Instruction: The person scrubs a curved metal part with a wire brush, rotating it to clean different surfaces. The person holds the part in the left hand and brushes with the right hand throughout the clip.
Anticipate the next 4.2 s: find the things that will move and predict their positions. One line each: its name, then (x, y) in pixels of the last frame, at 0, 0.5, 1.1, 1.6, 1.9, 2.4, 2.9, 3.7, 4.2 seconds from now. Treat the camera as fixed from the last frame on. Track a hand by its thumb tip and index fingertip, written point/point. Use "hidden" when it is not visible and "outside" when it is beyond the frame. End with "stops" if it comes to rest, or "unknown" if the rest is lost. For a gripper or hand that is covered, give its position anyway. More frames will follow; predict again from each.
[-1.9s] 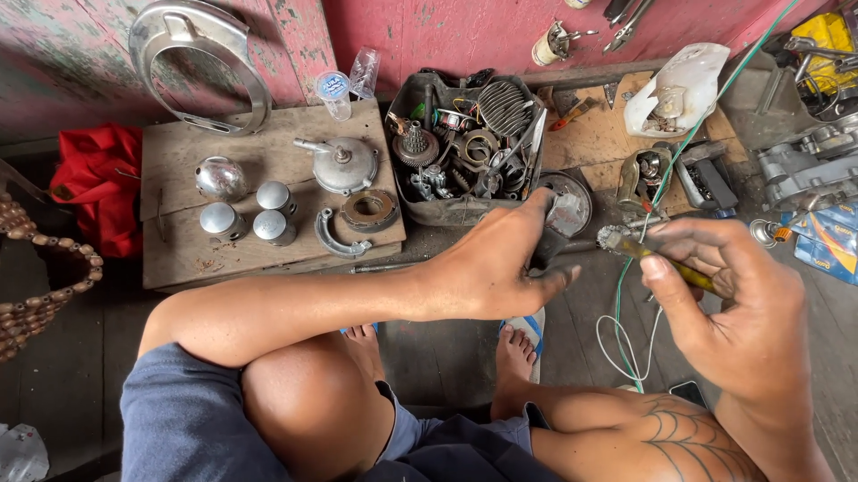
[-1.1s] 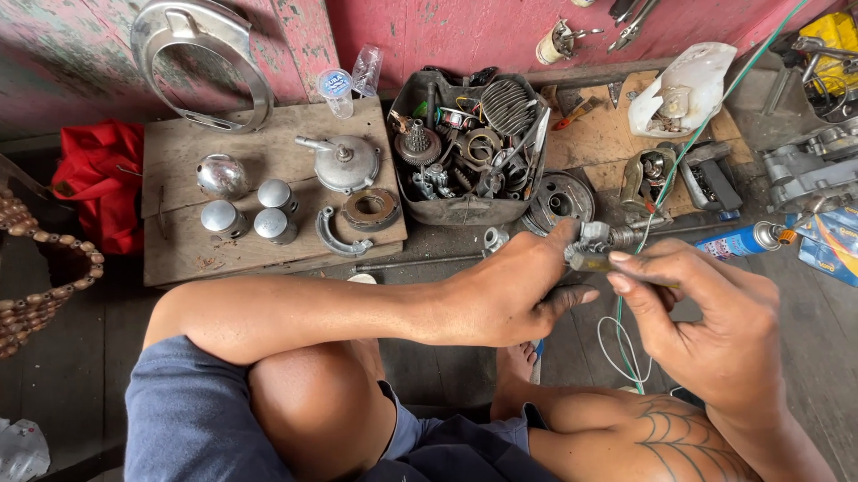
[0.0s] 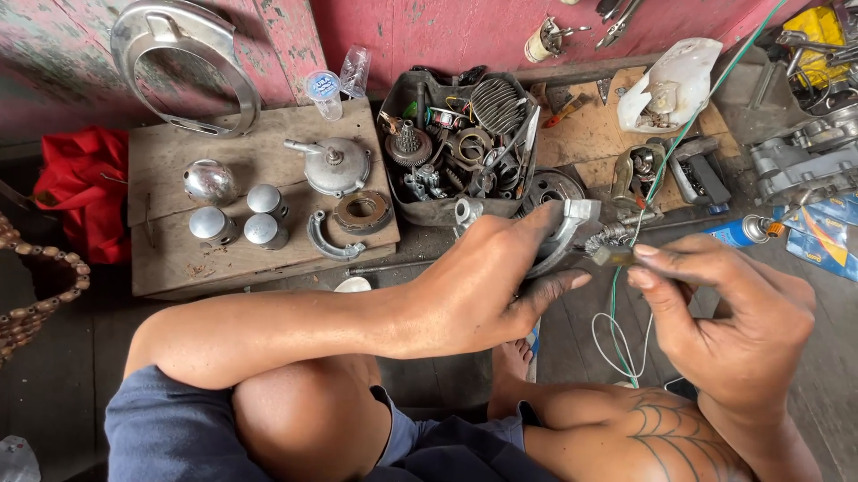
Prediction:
curved metal part: (559, 242) (559, 250) (570, 270) (550, 251) (554, 255) (561, 262) (559, 258) (562, 273) (562, 276)
yellow-handled wire brush: (643, 264) (636, 265) (694, 256) (627, 271) (656, 262) (630, 287) (662, 267) (672, 264) (633, 304)
left hand: (583, 281)/(554, 251) (578, 287)/(558, 262) (586, 305)/(561, 283) (580, 285)/(580, 245) (584, 288)/(560, 276) (579, 295)/(553, 278) (586, 292)/(556, 273) (585, 311)/(574, 278) (583, 317)/(571, 287)
right hand: (634, 262)/(653, 265) (621, 262)/(640, 271) (671, 243)/(687, 250) (615, 270)/(629, 275) (638, 257)/(653, 265) (624, 282)/(638, 290) (651, 254)/(661, 263) (662, 257)/(672, 259) (630, 298)/(639, 304)

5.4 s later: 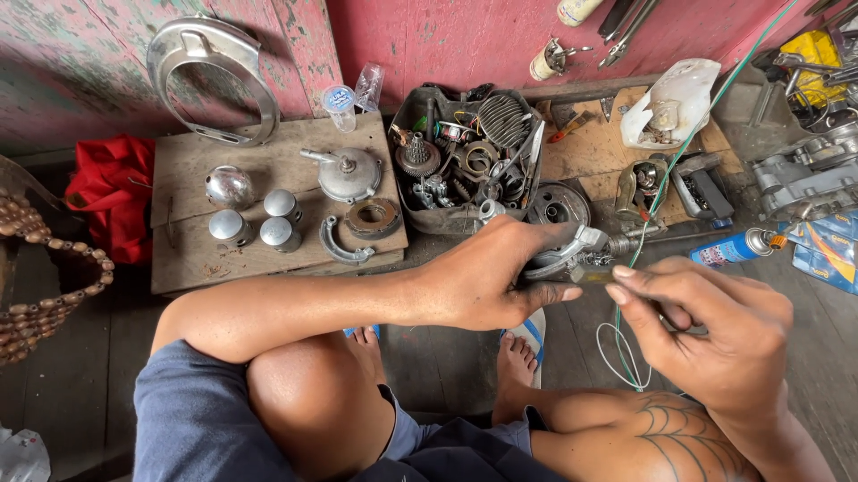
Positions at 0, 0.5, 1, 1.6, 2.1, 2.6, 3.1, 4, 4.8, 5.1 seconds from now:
curved metal part: (560, 260) (559, 258) (559, 269) (562, 269) (559, 269) (557, 267) (554, 255) (564, 287) (527, 338) (525, 303)
yellow-handled wire brush: (627, 283) (658, 269) (641, 278) (648, 276) (631, 284) (618, 289) (637, 285) (647, 293) (642, 329) (677, 241)
left hand: (581, 295)/(584, 264) (584, 296)/(585, 264) (582, 308)/(586, 277) (585, 307)/(585, 275) (580, 304)/(567, 284) (578, 301)/(558, 285) (580, 291)/(572, 267) (601, 327)/(600, 299) (556, 387)/(537, 362) (548, 353)/(542, 314)
right hand: (621, 278)/(629, 284) (646, 258)/(657, 258) (633, 267)/(642, 273) (636, 265)/(648, 270) (623, 276)/(630, 279) (605, 285)/(614, 293) (624, 277)/(637, 281) (635, 287)/(638, 289) (614, 319)/(645, 318) (653, 239)/(670, 222)

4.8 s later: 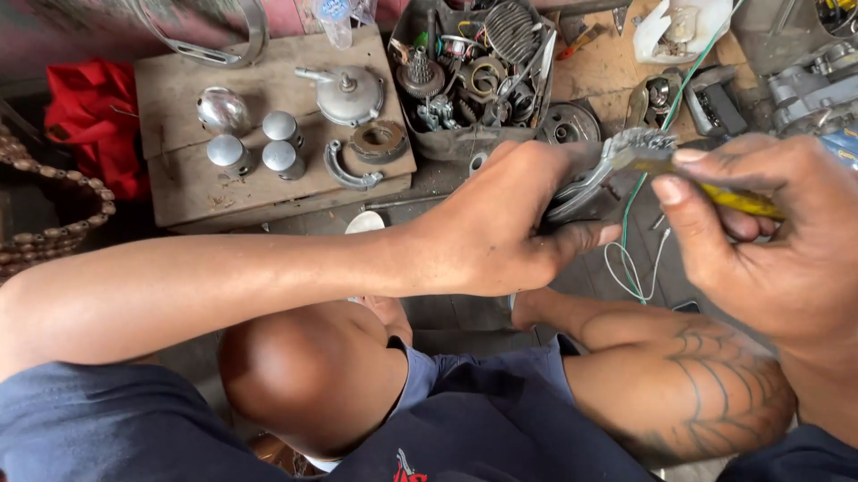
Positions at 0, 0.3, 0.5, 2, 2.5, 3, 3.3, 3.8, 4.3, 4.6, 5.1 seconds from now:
curved metal part: (585, 189) (592, 141) (566, 71) (538, 59) (527, 59) (523, 87) (518, 102) (524, 98) (523, 103) (527, 103) (525, 111)
yellow-handled wire brush: (697, 182) (736, 93) hidden (581, 83) (581, 79) (563, 85) (560, 94) (566, 103) (570, 99) (576, 111) (579, 117)
left hand: (617, 232)/(594, 214) (617, 189)/(610, 151) (597, 112)/(565, 97) (563, 75)/(570, 60) (552, 72)/(556, 65) (555, 88)/(554, 88) (558, 103)/(556, 104) (561, 101)/(563, 95) (562, 104)/(570, 93) (560, 111)/(566, 98) (557, 122)/(548, 126)
right hand: (666, 177)/(702, 170) (708, 95)/(730, 72) unknown

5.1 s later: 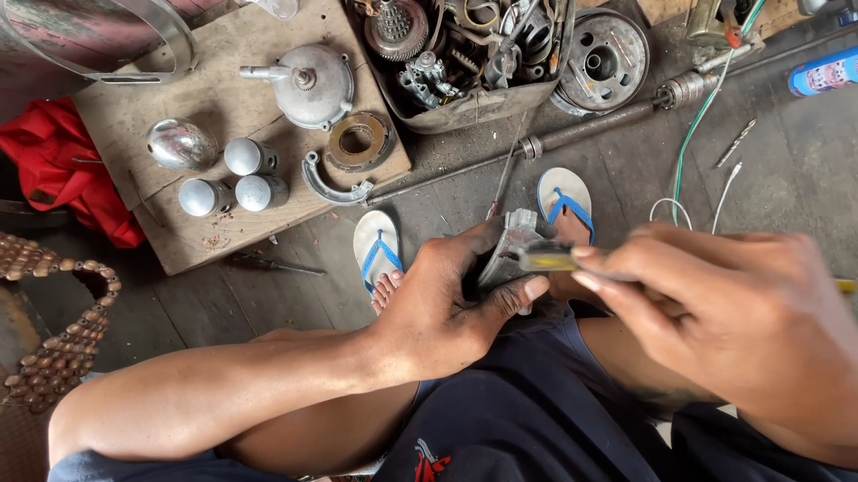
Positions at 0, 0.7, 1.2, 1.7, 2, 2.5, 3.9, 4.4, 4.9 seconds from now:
curved metal part: (503, 254) (515, 271) (525, 278) (505, 269) (507, 266) (508, 271) (506, 273) (518, 276) (530, 285)
yellow-handled wire brush: (579, 264) (614, 215) (606, 238) (613, 289) (582, 293) (603, 271) (583, 270) (604, 277) (616, 280)
left hand: (546, 282)/(537, 270) (556, 304)/(574, 260) (539, 313)/(549, 277) (535, 304)/(521, 276) (527, 307)/(506, 277) (547, 304)/(523, 281) (548, 301)/(517, 284) (556, 309)/(526, 288) (569, 319)/(539, 293)
right hand: (589, 262)/(596, 269) (546, 276)/(657, 139) (557, 280)/(658, 155) (617, 284)/(616, 271) (592, 288)/(597, 298) (599, 270)/(607, 277) (599, 272)/(603, 284) (621, 274)/(617, 281) (629, 281)/(632, 290)

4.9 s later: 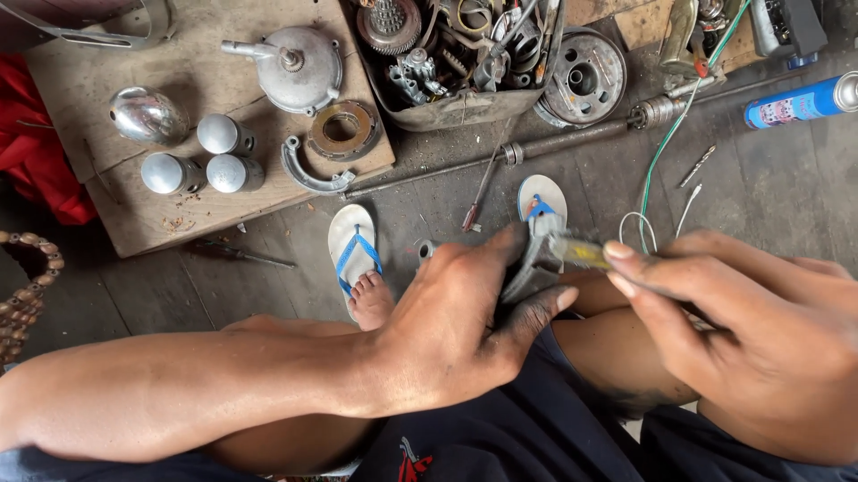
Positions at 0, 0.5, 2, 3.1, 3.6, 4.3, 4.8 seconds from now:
curved metal part: (530, 265) (522, 252) (533, 256) (539, 254) (681, 191) (558, 238) (485, 264)
yellow-handled wire brush: (614, 262) (613, 263) (639, 264) (651, 236) (780, 171) (670, 198) (551, 253)
left hand: (568, 299)/(537, 275) (563, 280)/(546, 269) (570, 315)/(542, 284) (570, 284)/(539, 276) (650, 273)/(618, 254) (591, 296)/(583, 240) (522, 299)/(507, 273)
right hand: (628, 264)/(630, 272) (623, 262)/(628, 274) (639, 282)/(641, 259) (631, 226)/(618, 213) (812, 219)/(793, 232) (672, 187)/(668, 174) (582, 266)/(569, 260)

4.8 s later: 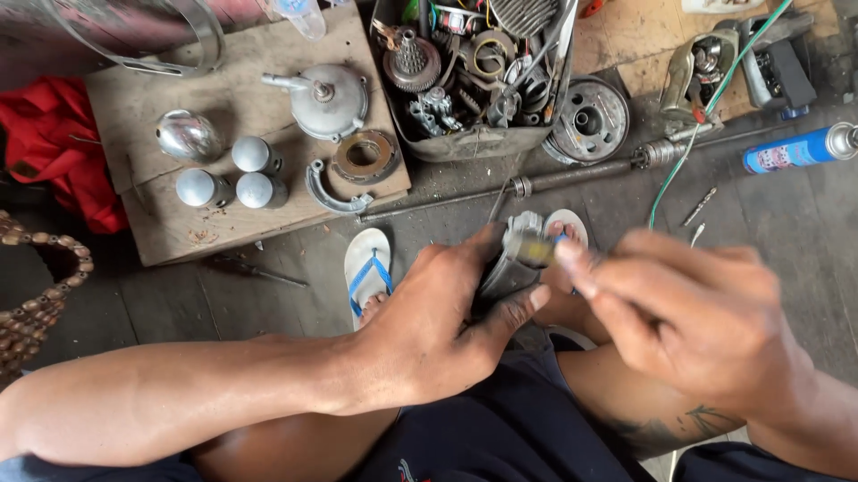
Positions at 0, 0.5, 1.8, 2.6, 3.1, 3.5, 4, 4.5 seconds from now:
curved metal part: (507, 265) (516, 269) (542, 254) (549, 274) (547, 268) (539, 263) (550, 280) (542, 278)
yellow-handled wire brush: (566, 260) (583, 254) (614, 259) (608, 266) (609, 268) (604, 263) (585, 274) (609, 274)
left hand: (541, 295)/(526, 275) (537, 300)/(545, 289) (572, 288)/(557, 267) (579, 300)/(549, 291) (581, 297)/(570, 276) (580, 293)/(564, 268) (581, 304)/(574, 282) (574, 310)/(569, 286)
right hand: (594, 272)/(583, 266) (589, 285)/(587, 291) (645, 270)/(627, 265) (635, 279)/(616, 277) (636, 281)/(621, 278) (638, 278)/(618, 277) (615, 290)/(605, 288) (638, 289)/(628, 291)

